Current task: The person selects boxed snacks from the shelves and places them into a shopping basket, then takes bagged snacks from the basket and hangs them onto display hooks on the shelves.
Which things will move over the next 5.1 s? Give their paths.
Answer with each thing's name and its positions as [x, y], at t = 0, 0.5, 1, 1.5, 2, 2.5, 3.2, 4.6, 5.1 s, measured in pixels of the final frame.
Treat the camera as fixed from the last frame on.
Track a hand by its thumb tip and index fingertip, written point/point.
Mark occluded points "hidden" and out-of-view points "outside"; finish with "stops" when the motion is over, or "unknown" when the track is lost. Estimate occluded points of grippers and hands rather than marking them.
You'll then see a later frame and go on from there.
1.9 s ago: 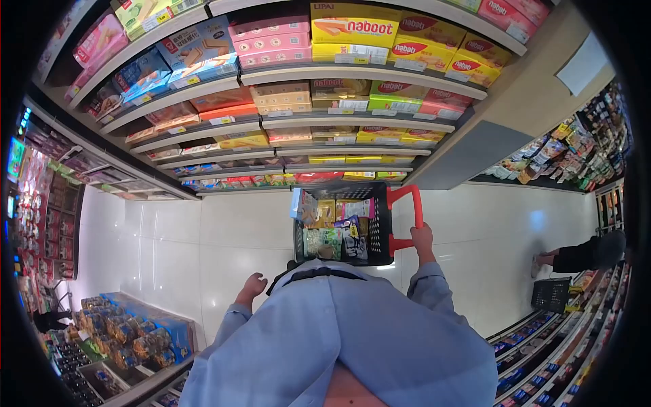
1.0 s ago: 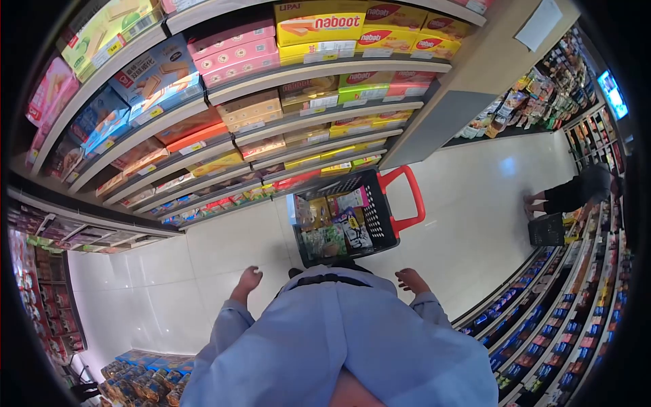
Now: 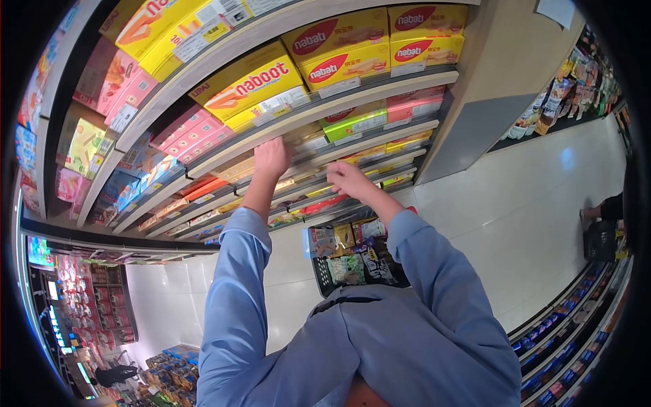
gold Naboot durian wafer box: [302, 139] [305, 138] [306, 139] [299, 136] [298, 141] [323, 204] [342, 262] [336, 265] [329, 244]
left hand: [290, 150]/[279, 129] [300, 132]/[291, 116] [300, 136]/[289, 123] [299, 139]/[290, 125] [291, 152]/[294, 128] [314, 219]/[322, 188] [291, 290]/[296, 273] [316, 287]/[312, 280] [338, 253]/[323, 249]
right hand: [327, 176]/[328, 170] [347, 200]/[347, 196] [326, 144]/[335, 127] [312, 139]/[322, 123] [314, 146]/[319, 120] [350, 209]/[350, 176] [367, 273]/[361, 262] [353, 282]/[359, 276] [384, 278]/[384, 279]

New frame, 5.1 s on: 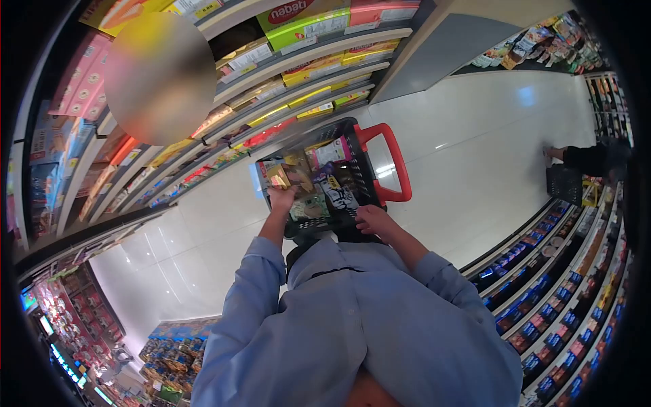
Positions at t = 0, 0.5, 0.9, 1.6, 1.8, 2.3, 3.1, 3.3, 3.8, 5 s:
black shopping basket with red handle: [318, 180] [318, 180] [318, 180] [318, 180] [318, 180] [317, 181] [338, 179] [350, 176] [360, 170] [419, 179]
left hand: [296, 186]/[277, 184] [300, 199]/[279, 186] [286, 238]/[278, 229] [247, 282]/[242, 275] [239, 278]/[234, 272] [276, 273]/[269, 267] [314, 247]/[302, 238] [307, 264]/[296, 257] [288, 251]/[281, 243] outside
right hand: [359, 212]/[357, 213] [364, 211]/[363, 212] [341, 211]/[341, 211] [326, 237]/[332, 229] [351, 211]/[360, 196] [393, 174]/[392, 171] [416, 171]/[414, 162] [430, 167]/[429, 158] [446, 180]/[466, 172] [474, 134]/[471, 125]

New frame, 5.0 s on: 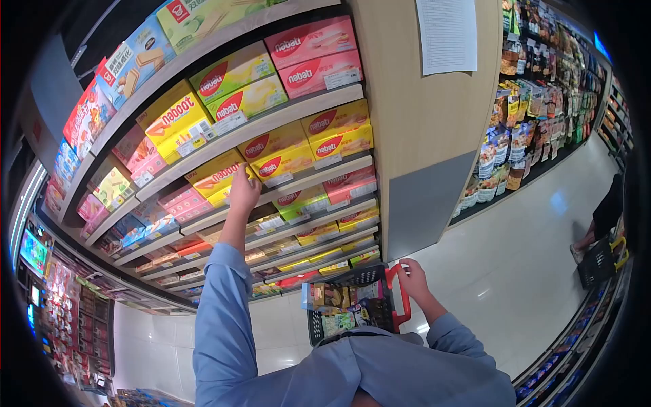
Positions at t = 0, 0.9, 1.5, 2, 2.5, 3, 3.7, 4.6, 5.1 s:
black shopping basket with red handle: [352, 303] [340, 298] stops
yellow Nabati wafer box: [273, 142] [284, 145] [283, 150] [323, 258] [345, 282] [342, 291] [353, 313] [348, 305] [338, 293]
left hand: [255, 180]/[245, 162] [270, 156]/[263, 140] [264, 162]/[263, 142] [299, 270]/[298, 248] [322, 283]/[317, 268] [324, 289]/[325, 284] [351, 327]/[351, 315] [301, 336]/[302, 336] [293, 338]/[292, 334]
right hand: [401, 269]/[401, 262] [321, 185]/[323, 172] [297, 168]/[303, 160] [340, 271]/[339, 253] [372, 282]/[365, 276] [376, 287]/[376, 284] [346, 312]/[342, 312] [337, 300]/[341, 301] [334, 323]/[337, 322]

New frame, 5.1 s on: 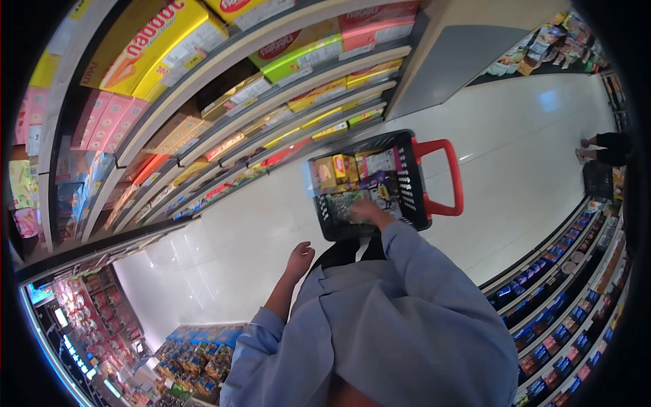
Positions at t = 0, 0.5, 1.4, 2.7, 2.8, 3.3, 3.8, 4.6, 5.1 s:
black shopping basket with red handle: [367, 184] [367, 184] [366, 186] [365, 189] [366, 190] [372, 193] [383, 188] [411, 177] [408, 179]
left hand: [314, 250]/[308, 242] [311, 248]/[304, 240] [351, 262]/[341, 254] [367, 319]/[360, 315] [365, 321]/[358, 315] [394, 298]/[383, 292] [413, 293]/[401, 290] [427, 269]/[415, 264] [396, 292]/[386, 289]
right hand: [348, 210]/[351, 206] [450, 167]/[454, 156] [448, 164]/[448, 162] [446, 192]/[446, 188] [447, 195]/[446, 192] [456, 205]/[454, 205] [464, 190]/[462, 187] [497, 171]/[493, 168] [491, 173]/[489, 169]

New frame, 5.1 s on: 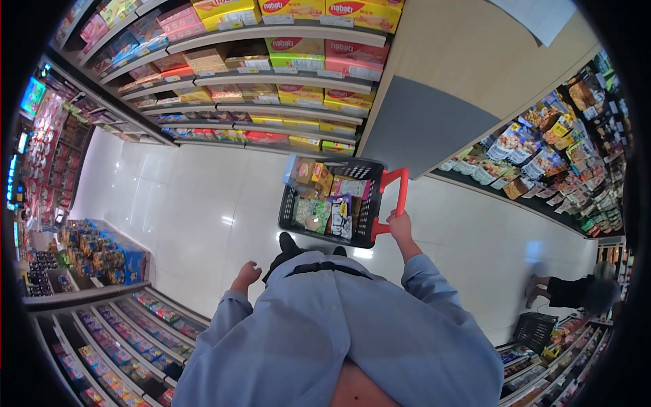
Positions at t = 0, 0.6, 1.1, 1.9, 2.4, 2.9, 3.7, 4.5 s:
black shopping basket with red handle: [332, 200] [314, 195] [303, 190] [283, 177] [277, 172] [275, 172] [283, 180] [284, 184]
left hand: [260, 269]/[255, 264] [239, 220]/[238, 214] [222, 238]/[220, 235] [237, 225]/[236, 220] [248, 197]/[247, 191] [228, 156]/[229, 152] [197, 193]/[197, 190] [179, 89]/[179, 81]
right hand: [392, 216]/[393, 214] [371, 212]/[374, 215] [346, 216]/[351, 219] [309, 199]/[316, 206] [302, 188]/[309, 195] [297, 158]/[318, 144] [277, 216]/[286, 213] [239, 115]/[243, 117]

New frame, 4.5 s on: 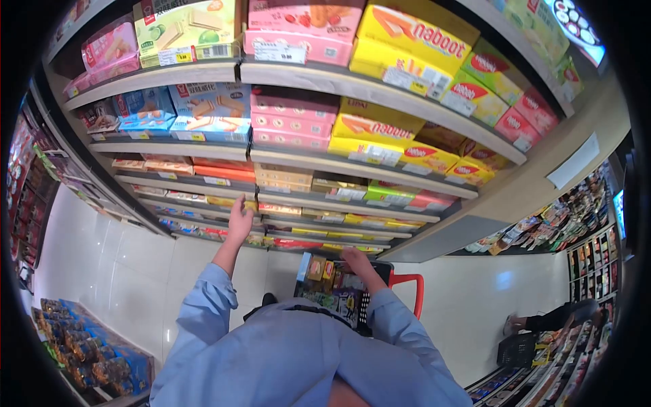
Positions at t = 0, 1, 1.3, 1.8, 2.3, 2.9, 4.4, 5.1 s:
beige wholewheat biscuit box: [284, 173] [291, 201] [319, 243] [370, 269] [371, 303] [385, 309] [331, 340] [337, 305]
left hand: [250, 209]/[243, 195] [262, 204]/[265, 204] [292, 246]/[300, 242] [339, 275]/[348, 270] [354, 281]/[354, 280] [382, 315]/[379, 299] [317, 348]/[324, 336] [340, 326]/[333, 309]
right hand: [343, 254]/[341, 254] [322, 211]/[326, 204] [356, 254]/[357, 241] [406, 292]/[399, 281] [403, 314]/[394, 299] [403, 329]/[400, 315] [359, 332]/[343, 331] [337, 306]/[338, 304]

